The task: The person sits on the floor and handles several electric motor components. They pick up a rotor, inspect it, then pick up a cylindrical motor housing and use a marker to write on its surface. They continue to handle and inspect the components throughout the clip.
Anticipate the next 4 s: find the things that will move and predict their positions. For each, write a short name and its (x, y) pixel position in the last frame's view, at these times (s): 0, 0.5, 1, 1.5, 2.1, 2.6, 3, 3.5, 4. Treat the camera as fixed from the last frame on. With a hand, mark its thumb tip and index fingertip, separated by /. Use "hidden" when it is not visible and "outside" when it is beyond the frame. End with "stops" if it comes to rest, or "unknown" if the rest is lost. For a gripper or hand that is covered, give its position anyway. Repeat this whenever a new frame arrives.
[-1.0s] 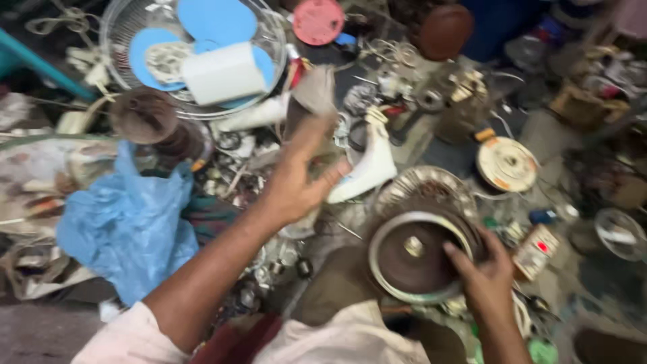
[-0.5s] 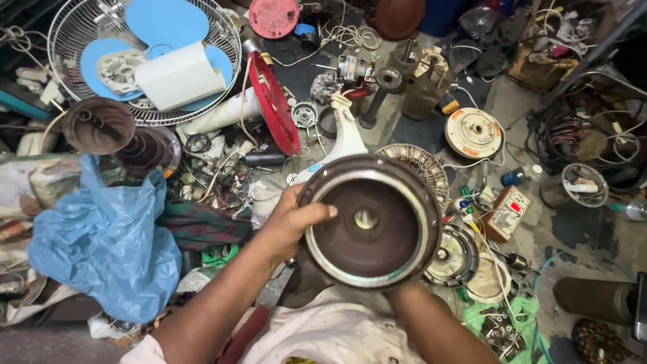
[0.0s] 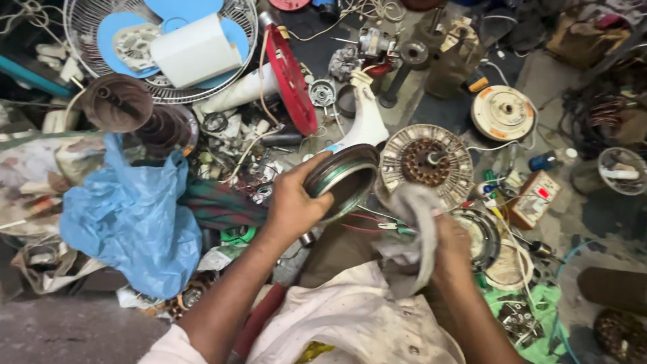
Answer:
round brown motor housing with silver rim: (342, 183) (364, 175) (394, 166) (399, 199) (398, 208) (421, 213) (393, 202) (385, 249) (396, 235)
grey cleaning rag: (412, 235) (432, 199) (391, 200) (368, 249) (403, 247) (397, 243) (465, 289) (474, 323) hidden
left hand: (326, 194)/(327, 155) (348, 185)/(346, 147) (381, 178)/(375, 145) (369, 177)/(374, 182) (378, 183)/(384, 184) (394, 195)/(394, 192) (344, 170)/(358, 169) (365, 229)/(362, 217) (364, 236)/(371, 223)
right hand: (446, 210)/(431, 212) (389, 219)/(379, 199) (390, 232)/(382, 212) (386, 244)/(379, 220) (418, 221)/(414, 208) (404, 231)/(403, 219) (475, 301)/(481, 283) (411, 258)/(420, 248) (419, 246)/(432, 223)

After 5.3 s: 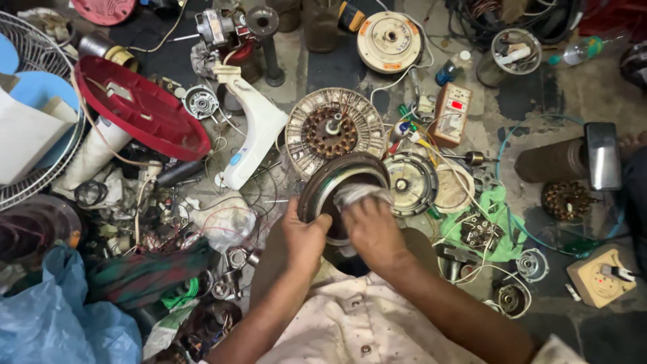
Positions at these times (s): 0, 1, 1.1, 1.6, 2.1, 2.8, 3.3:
round brown motor housing with silver rim: (344, 196) (330, 211) (332, 210) (340, 210) (356, 201) (346, 210) (345, 209)
grey cleaning rag: (359, 196) (352, 218) (352, 218) (377, 235) (396, 249) stops
left hand: (328, 216)/(320, 200) (313, 224)/(303, 206) (314, 224)/(304, 206) (320, 221)/(313, 199) (344, 199)/(356, 180) (331, 212)/(337, 190) (330, 216)/(332, 186)
right hand: (353, 224)/(347, 205) (340, 250)/(334, 222) (343, 251)/(336, 212) (345, 249)/(341, 223) (421, 246)/(427, 232) (461, 242)/(466, 236) (447, 348)/(469, 347)

